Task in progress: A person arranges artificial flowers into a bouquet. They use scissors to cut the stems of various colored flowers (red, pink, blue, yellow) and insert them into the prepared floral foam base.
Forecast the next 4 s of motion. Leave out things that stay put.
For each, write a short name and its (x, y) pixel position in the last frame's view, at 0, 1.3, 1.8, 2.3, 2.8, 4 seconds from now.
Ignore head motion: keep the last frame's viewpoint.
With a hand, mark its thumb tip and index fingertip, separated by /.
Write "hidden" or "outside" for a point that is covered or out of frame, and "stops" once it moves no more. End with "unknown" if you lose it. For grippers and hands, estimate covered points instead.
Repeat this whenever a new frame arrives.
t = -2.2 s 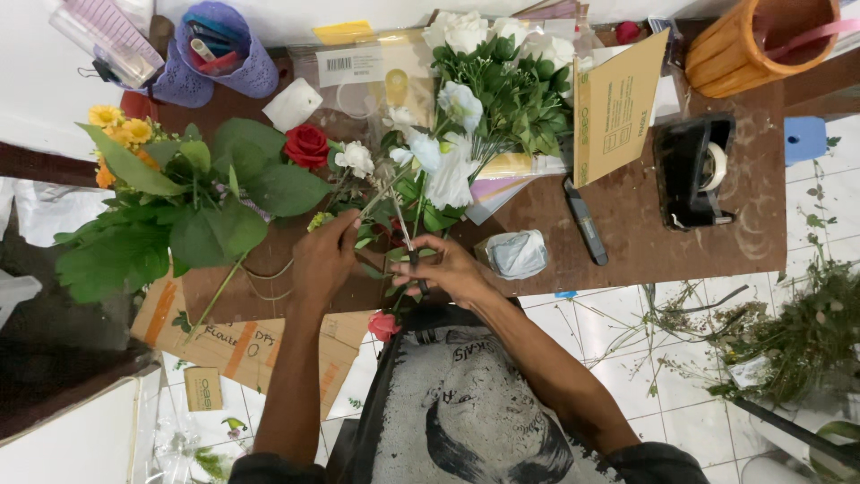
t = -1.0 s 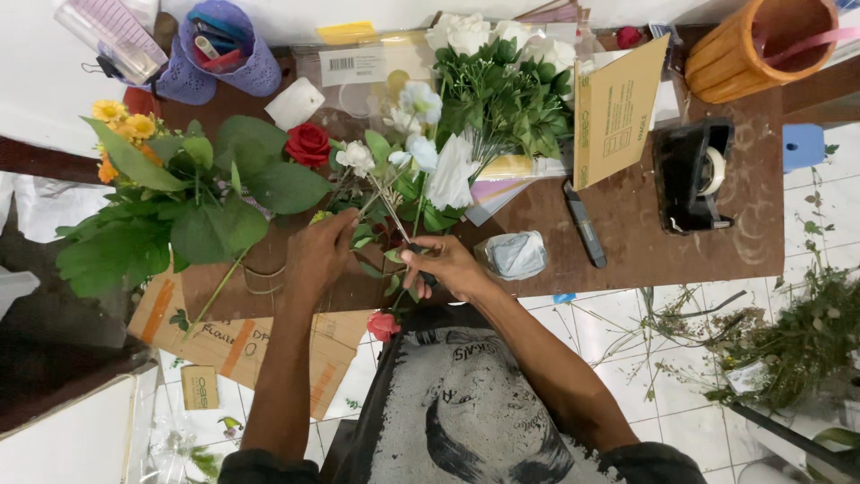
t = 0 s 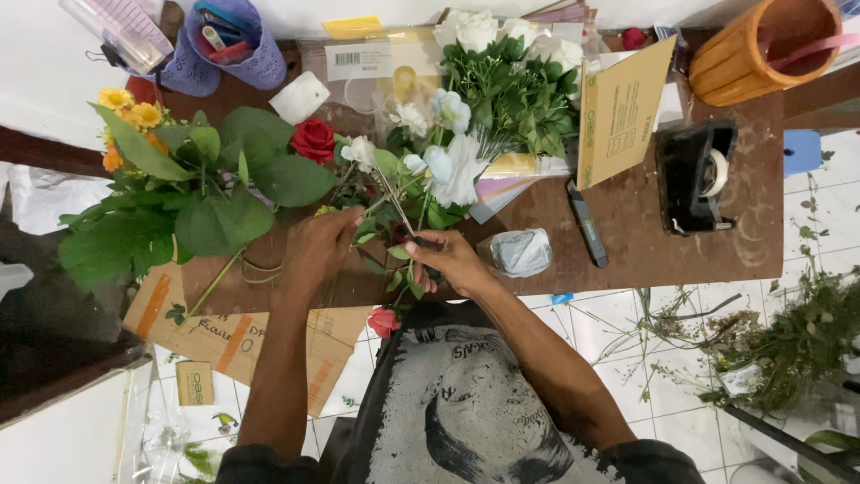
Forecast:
pale blue artificial flower stem: (408, 181) (416, 188) (419, 201) stops
left hand: (354, 224)/(363, 216) (354, 226)/(365, 217) (353, 217)/(361, 217) (385, 227)/(376, 233) (379, 226)/(368, 234) (379, 227)/(366, 233)
right hand: (407, 248)/(402, 243) (404, 250)/(400, 242) (406, 261)/(406, 247) (399, 257)/(401, 253) (404, 267)/(402, 259) (407, 264)/(403, 252)

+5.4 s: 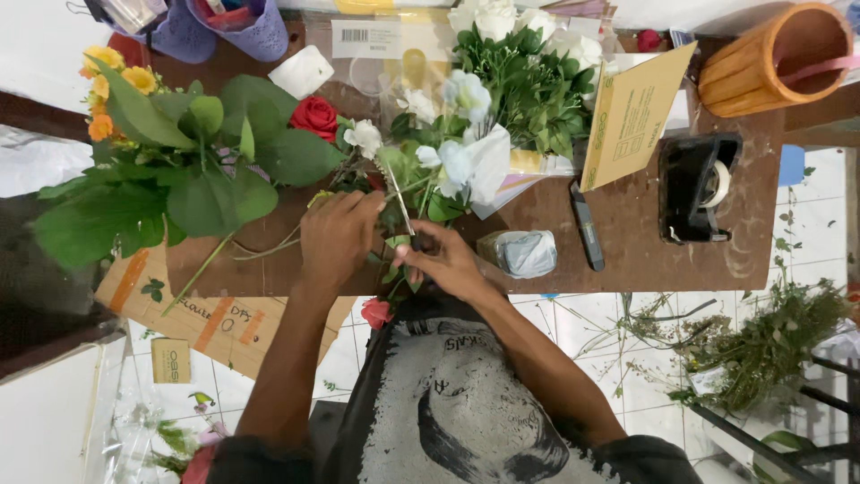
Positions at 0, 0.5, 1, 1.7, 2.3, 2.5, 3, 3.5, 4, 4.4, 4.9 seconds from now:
black-handled scissors: (410, 230) (405, 230) (430, 224) (427, 185) stops
pale blue artificial flower stem: (423, 179) (416, 176) (338, 123) (394, 143) (389, 140) (390, 135) (403, 140) (401, 140) (405, 148) (409, 156) (401, 135)
black utility knife: (586, 227) (586, 227) (586, 227) (586, 227) (586, 220) (627, 216) (436, 186) (426, 183) (428, 188) (429, 194) (471, 171)
left hand: (384, 203)/(381, 201) (372, 200)/(368, 197) (313, 163)/(310, 155) (360, 175)/(356, 165) (362, 178)/(361, 167) (370, 178)/(364, 167) (386, 178)/(378, 172) (381, 177)/(382, 174) (378, 186)/(380, 184) (382, 194)/(380, 195) (374, 180)/(375, 174)
right hand: (400, 247)/(397, 229) (396, 249)/(400, 225) (426, 263)/(443, 230) (430, 243)/(429, 213) (574, 221)/(598, 203) (610, 212)/(627, 200) (417, 198)/(436, 182) (410, 189)/(427, 182) (413, 194)/(431, 192) (415, 199)/(431, 195) (448, 180)/(464, 182)

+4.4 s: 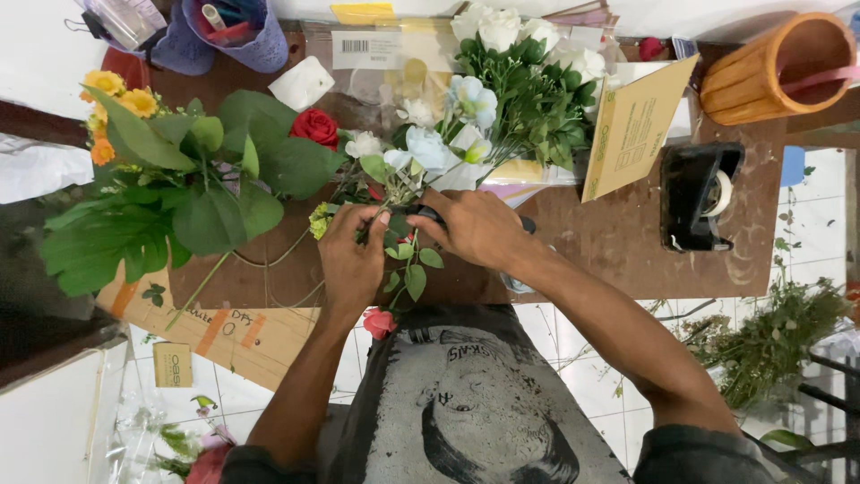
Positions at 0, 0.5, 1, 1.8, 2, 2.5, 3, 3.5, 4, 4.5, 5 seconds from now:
pale blue artificial flower stem: (410, 175) (402, 156) (423, 176) (430, 192) (435, 193) (445, 175) (351, 235) (328, 278) stops
black utility knife: (430, 212) (472, 192) (433, 218) (441, 226) (445, 229) (523, 262) (450, 226) (416, 232) (428, 264) (419, 262) (437, 268)
left hand: (383, 213)/(381, 214) (375, 200)/(376, 194) (396, 214)/(396, 211) (398, 222)/(399, 219) (409, 222)/(408, 220) (404, 220)/(407, 207) (403, 297)/(383, 323) (381, 250)/(380, 231) (386, 253)/(376, 241) (393, 254)/(382, 249) (392, 256)/(382, 255)
right hand: (416, 218)/(431, 214) (449, 201)/(465, 201) (419, 225)/(431, 215) (427, 232)/(442, 229) (437, 241)/(448, 233) (516, 260)/(519, 251) (412, 227)/(418, 207) (398, 222)/(401, 218) (420, 262)/(430, 261) (411, 266)/(422, 255) (408, 262)/(419, 253)

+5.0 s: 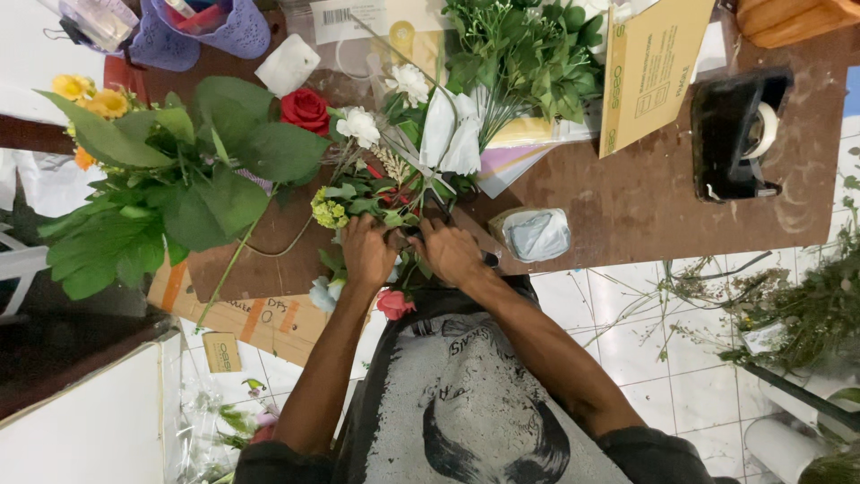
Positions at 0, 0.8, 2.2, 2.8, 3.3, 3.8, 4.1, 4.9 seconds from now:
pale blue artificial flower stem: (343, 266) (360, 264) (369, 265) (357, 256) (336, 246) (335, 248) (330, 250) (336, 259)
black utility knife: (443, 245) (438, 245) (453, 242) (453, 233) (457, 240) (457, 241) (416, 232) (434, 236)
right hand: (412, 242)/(423, 230) (398, 234)/(408, 224) (401, 232)/(408, 226) (400, 233)/(406, 222) (400, 229)/(407, 218) (399, 228)/(410, 219) (407, 238)/(416, 225) (435, 248)/(438, 237)

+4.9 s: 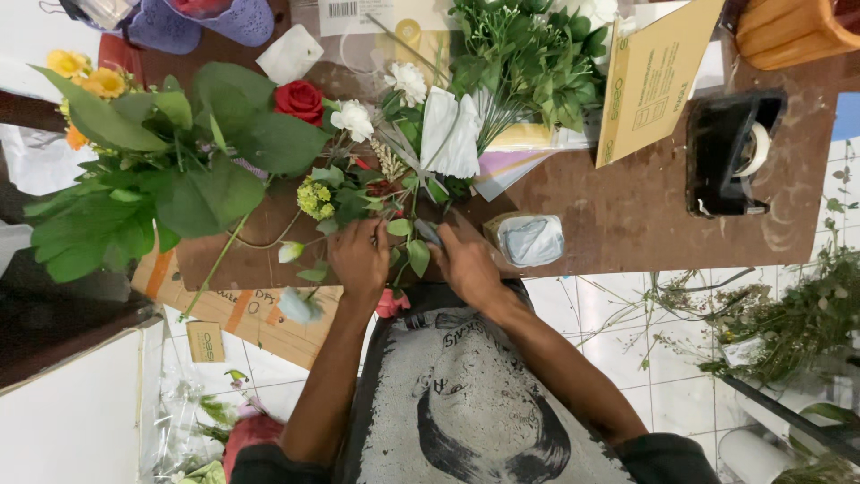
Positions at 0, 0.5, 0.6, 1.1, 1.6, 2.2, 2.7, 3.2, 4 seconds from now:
pale blue artificial flower stem: (331, 253) (337, 259) (337, 259) (341, 261) (347, 264) (351, 265) (353, 271) (349, 266) (359, 278)
left hand: (383, 221)/(379, 223) (384, 233)/(384, 234) (384, 234)/(383, 235) (391, 239)/(390, 240) (398, 244)/(392, 250) (390, 249)/(389, 251) (391, 248)/(391, 251) (393, 243)/(389, 251) (395, 243)/(396, 241)

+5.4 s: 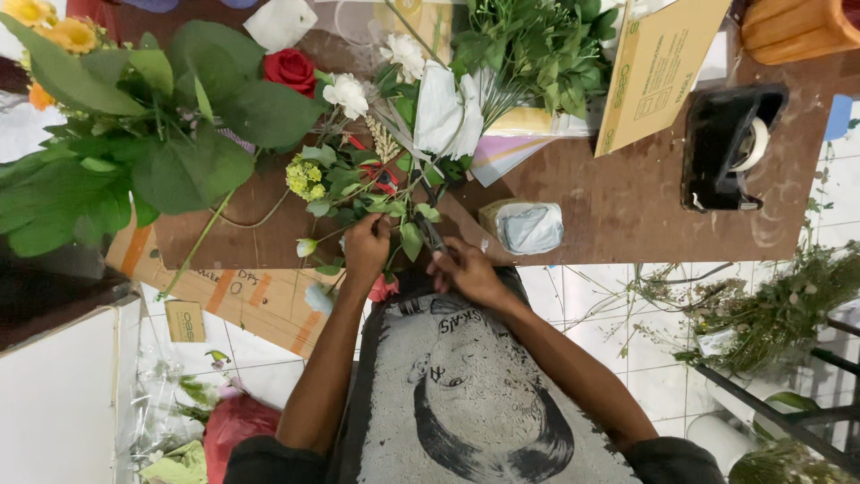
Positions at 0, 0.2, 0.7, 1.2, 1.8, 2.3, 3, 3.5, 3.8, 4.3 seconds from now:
black utility knife: (434, 242) (441, 242) (435, 247) (424, 254) (429, 234) (451, 243) (466, 237) (462, 242) stops
right hand: (424, 261)/(428, 248) (437, 239)/(433, 244) (434, 247)/(427, 243) (430, 259)/(417, 248) (417, 264)/(427, 238) (399, 236)/(414, 225) (403, 235)/(421, 228) (394, 229)/(419, 232) (394, 226)/(420, 231) (410, 229)/(419, 232)

